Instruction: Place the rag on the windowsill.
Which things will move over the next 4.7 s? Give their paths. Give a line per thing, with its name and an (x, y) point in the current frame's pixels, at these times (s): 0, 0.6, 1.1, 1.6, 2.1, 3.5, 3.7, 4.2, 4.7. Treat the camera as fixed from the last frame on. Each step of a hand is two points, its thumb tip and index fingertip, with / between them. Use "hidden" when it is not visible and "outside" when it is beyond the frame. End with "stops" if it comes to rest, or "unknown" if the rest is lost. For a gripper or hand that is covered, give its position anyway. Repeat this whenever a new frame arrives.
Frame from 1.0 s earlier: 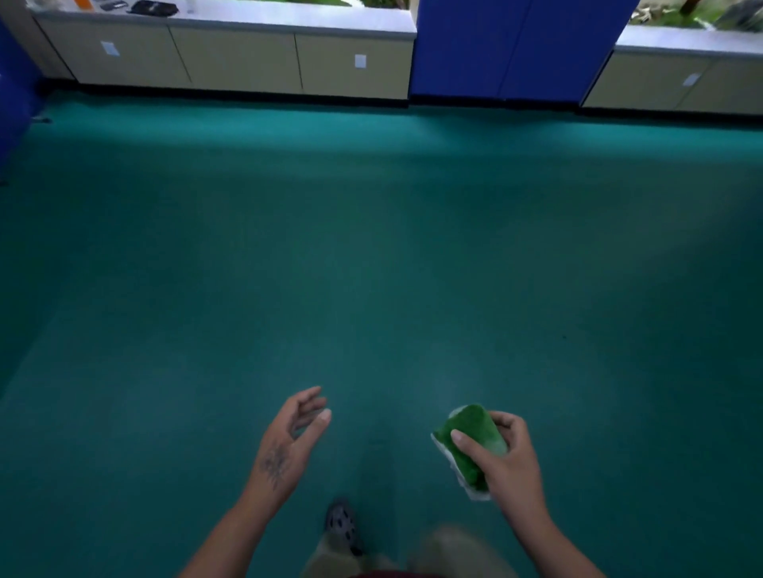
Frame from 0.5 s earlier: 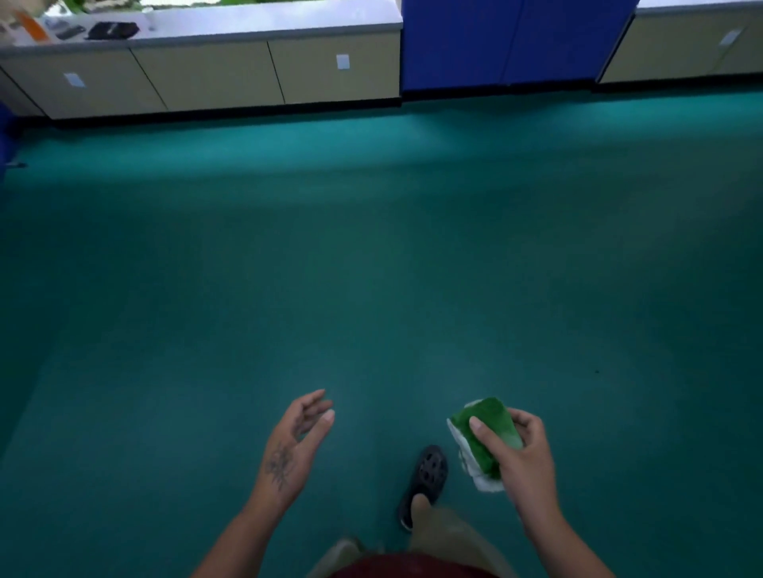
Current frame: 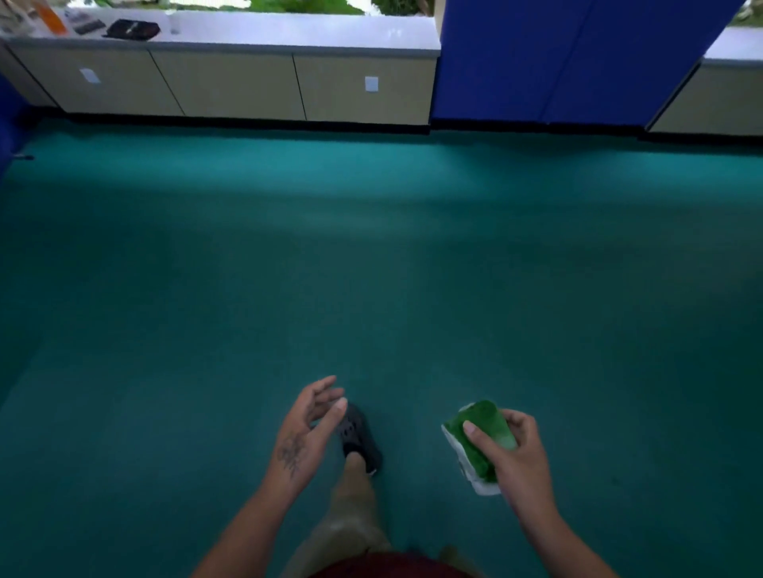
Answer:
green and white folded rag: (478, 445) (438, 232) (461, 136) (454, 77) (439, 35) outside outside outside outside
left hand: (342, 405)/(337, 382) (333, 196)/(331, 186) (367, 119)/(364, 113) (371, 59)/(367, 56) (365, 30)/(364, 26) outside outside outside outside
right hand: (465, 432)/(492, 420) (427, 220)/(449, 217) (452, 126)/(468, 124) (447, 69)/(460, 67) (433, 27)/(446, 27) outside outside outside outside

